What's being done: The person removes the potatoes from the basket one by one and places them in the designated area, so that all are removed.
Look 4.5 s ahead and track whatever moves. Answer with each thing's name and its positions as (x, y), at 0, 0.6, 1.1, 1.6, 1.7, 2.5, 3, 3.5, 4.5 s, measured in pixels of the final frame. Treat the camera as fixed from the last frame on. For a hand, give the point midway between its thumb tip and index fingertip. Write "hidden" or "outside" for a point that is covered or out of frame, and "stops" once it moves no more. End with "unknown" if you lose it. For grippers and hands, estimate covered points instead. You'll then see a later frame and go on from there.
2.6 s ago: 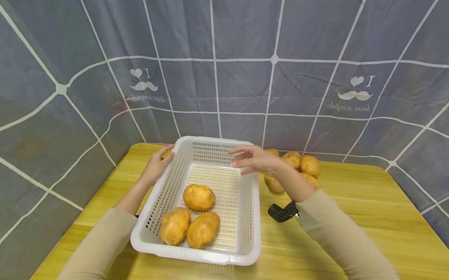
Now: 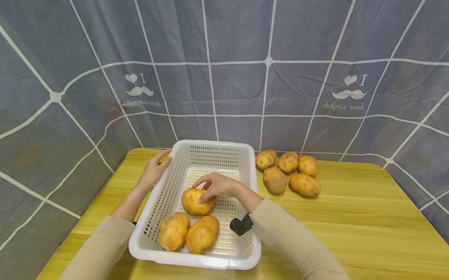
yellow potato: (197, 201) (196, 191) (208, 184) (222, 178) (225, 177) (247, 174) (258, 171) (267, 171) (282, 175)
right hand: (193, 196) (193, 185) (207, 177) (222, 169) (225, 168) (248, 167) (260, 165) (269, 165) (287, 168)

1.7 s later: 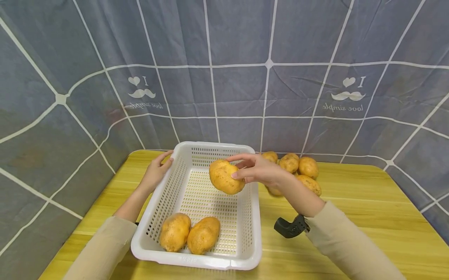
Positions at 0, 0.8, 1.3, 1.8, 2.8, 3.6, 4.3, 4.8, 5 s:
yellow potato: (227, 177) (248, 174) (259, 171) (268, 171) (283, 175) (301, 177) (316, 180) (327, 181) (331, 182)
right hand: (227, 169) (249, 167) (261, 165) (270, 165) (288, 168) (304, 170) (323, 175) (334, 176) (338, 177)

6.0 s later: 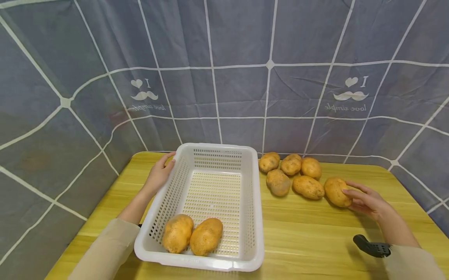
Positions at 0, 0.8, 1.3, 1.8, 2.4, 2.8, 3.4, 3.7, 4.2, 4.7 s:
right hand: (343, 187) (340, 184) (341, 184) (348, 179) (333, 175) (314, 174) (283, 177) (270, 175) (254, 171) (232, 170)

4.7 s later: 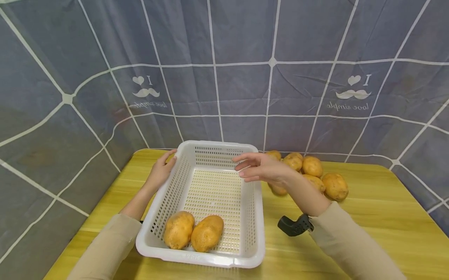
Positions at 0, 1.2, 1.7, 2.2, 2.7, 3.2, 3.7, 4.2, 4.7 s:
oblong yellow potato: (207, 233) (207, 233) (207, 233) (207, 233) (207, 233) (209, 235) (213, 235) stops
right hand: (234, 168) (199, 192) (199, 211) (201, 220) (201, 223) (203, 227) (206, 230) (209, 234) (206, 231)

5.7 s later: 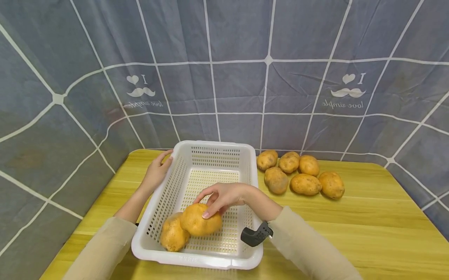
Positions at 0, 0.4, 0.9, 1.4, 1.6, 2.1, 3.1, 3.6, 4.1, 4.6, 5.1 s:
oblong yellow potato: (201, 219) (203, 210) (213, 204) (236, 196) (244, 195) (257, 194) (280, 198) (280, 205) stops
right hand: (197, 213) (200, 204) (211, 197) (234, 189) (242, 189) (256, 188) (280, 193) (281, 200) stops

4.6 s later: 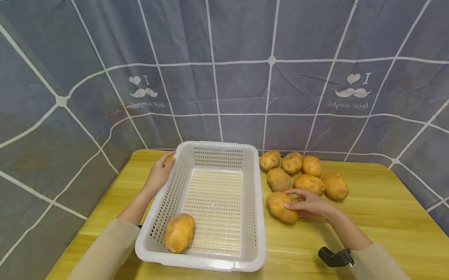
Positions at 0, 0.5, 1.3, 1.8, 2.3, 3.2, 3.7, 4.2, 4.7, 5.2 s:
right hand: (282, 201) (282, 200) (287, 194) (281, 177) (255, 170) (210, 183) (189, 198) (183, 215) (184, 220) (183, 223)

